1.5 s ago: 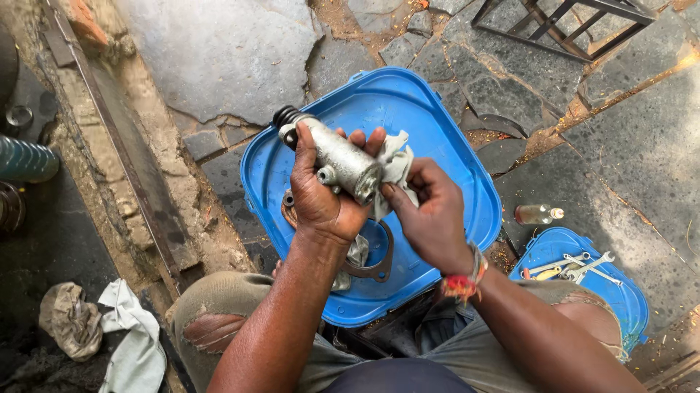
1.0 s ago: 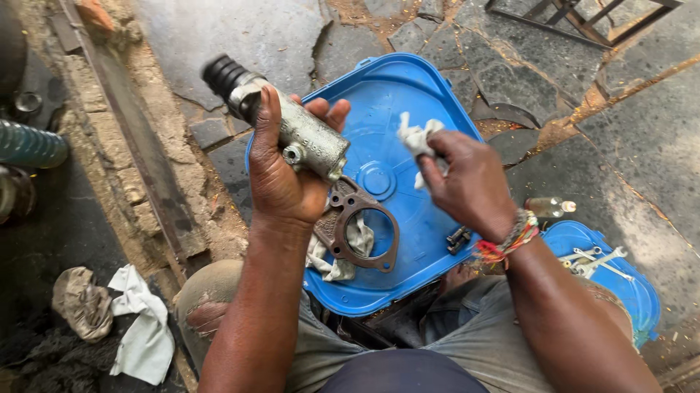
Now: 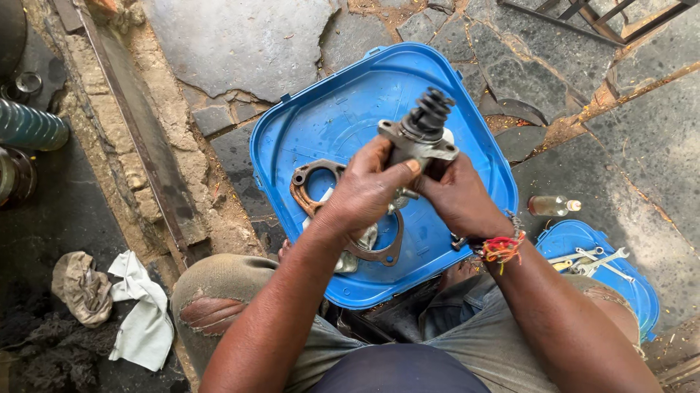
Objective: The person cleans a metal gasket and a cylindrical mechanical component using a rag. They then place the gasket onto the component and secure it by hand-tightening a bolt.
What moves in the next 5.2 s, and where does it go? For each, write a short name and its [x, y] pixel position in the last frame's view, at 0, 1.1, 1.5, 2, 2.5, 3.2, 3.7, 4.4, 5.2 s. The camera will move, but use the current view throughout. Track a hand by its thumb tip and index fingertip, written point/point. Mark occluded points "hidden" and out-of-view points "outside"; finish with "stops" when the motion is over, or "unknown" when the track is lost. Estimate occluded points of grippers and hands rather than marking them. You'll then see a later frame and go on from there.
silver metal cylinder with black rubber boot: [413, 153] [452, 118] [449, 125] [456, 111] [406, 152] [397, 161] [398, 164] [399, 165] [394, 139]
dark metal gasket plate with two large holes: [348, 213] [348, 209] [355, 204] [366, 204] [328, 184] [349, 184] [366, 191] [373, 196] [366, 192]
left hand: [417, 164]/[420, 141] [326, 202]/[271, 191] [332, 189]/[294, 176] [345, 167]/[329, 161] [326, 142]/[307, 137] [353, 155]/[341, 130] [368, 159]/[356, 142] [360, 154]/[350, 139] [357, 127]/[344, 102]
right hand: [403, 176]/[400, 151] [453, 125]/[439, 112] [444, 132]/[439, 121] [456, 129]/[447, 109] [419, 183]/[413, 133] [404, 192]/[398, 142] [397, 195]/[400, 145] [393, 199]/[402, 148] [395, 152]/[404, 128]

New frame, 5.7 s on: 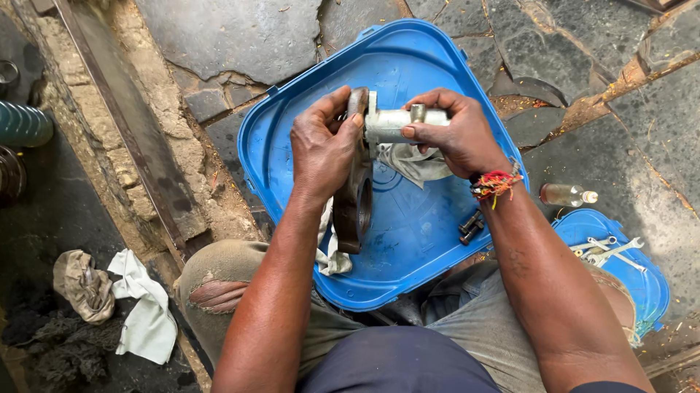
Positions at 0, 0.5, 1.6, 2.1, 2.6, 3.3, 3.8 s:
right hand: [408, 133]/[409, 110] [404, 135]/[405, 109] [424, 106]/[411, 108] [425, 109]/[411, 108] [424, 110]/[410, 108] [423, 117]/[410, 109] [427, 109]/[417, 103]

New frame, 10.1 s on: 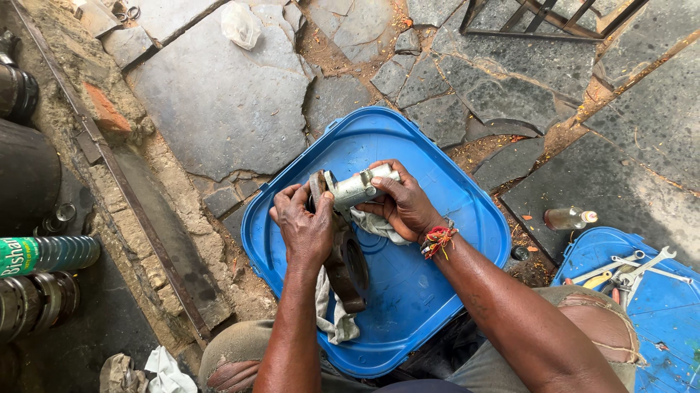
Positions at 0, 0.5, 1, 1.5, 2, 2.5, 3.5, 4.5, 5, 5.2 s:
silver metal cylinder with black rubber boot: [355, 189] [355, 184] [359, 184] [353, 197] [354, 218] [372, 195] [357, 208] [380, 205] [389, 206] [389, 204]
dark metal gasket plate with two large holes: [342, 247] [339, 241] [340, 236] [335, 232] [324, 230] [330, 229] [331, 234] [346, 240] [354, 241] [354, 239]
dark steel bolt: hidden hidden hidden [468, 242] [468, 242] [468, 242] [468, 242] [471, 214] [473, 200] [464, 194]
left hand: [329, 196]/[313, 183] [327, 196]/[313, 178] [326, 198]/[313, 174] [316, 198]/[304, 179] [308, 204]/[301, 184] [312, 194]/[303, 182] [327, 192]/[303, 187] [343, 185]/[325, 177] [352, 185]/[332, 177] [353, 186]/[333, 176]
right hand: [377, 179]/[371, 168] [375, 177]/[370, 162] [376, 187]/[377, 162] [367, 213]/[371, 177] [357, 238]/[367, 200] [406, 192]/[395, 174] [407, 200]/[395, 175] [466, 256]/[456, 241] [473, 204]/[475, 193] [464, 205]/[467, 189]

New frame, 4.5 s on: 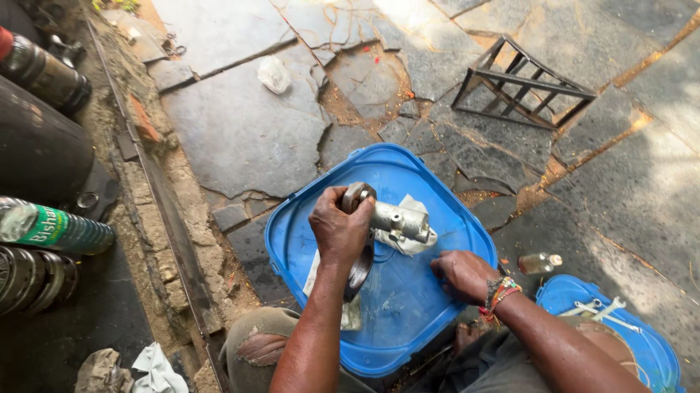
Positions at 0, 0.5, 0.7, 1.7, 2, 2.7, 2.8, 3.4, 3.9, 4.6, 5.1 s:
dark steel bolt: [449, 257] [450, 246] [444, 239] hidden hidden hidden hidden hidden hidden hidden hidden
right hand: [447, 286]/[439, 273] [451, 248]/[452, 239] [445, 247]/[447, 234] [420, 248]/[424, 234] [420, 250]/[419, 241] [409, 252]/[414, 247] [407, 249]/[412, 242] [408, 244]/[416, 254] [409, 248]/[408, 236] [418, 238]/[412, 218] [408, 250]/[412, 227]

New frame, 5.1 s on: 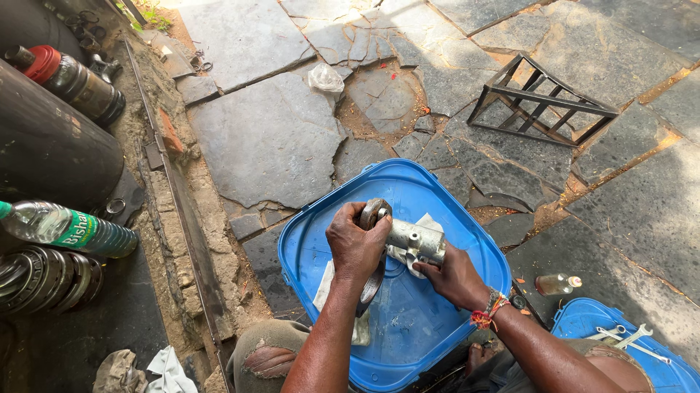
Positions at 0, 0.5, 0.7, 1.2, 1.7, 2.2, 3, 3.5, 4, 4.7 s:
right hand: [416, 265]/[421, 242] [429, 257]/[421, 248] [422, 262]/[425, 243] [419, 262]/[422, 250] [420, 261]/[421, 253] [419, 262]/[419, 249] [420, 261]/[419, 245] [417, 265]/[423, 254] [414, 265]/[420, 261] [413, 266]/[422, 266]

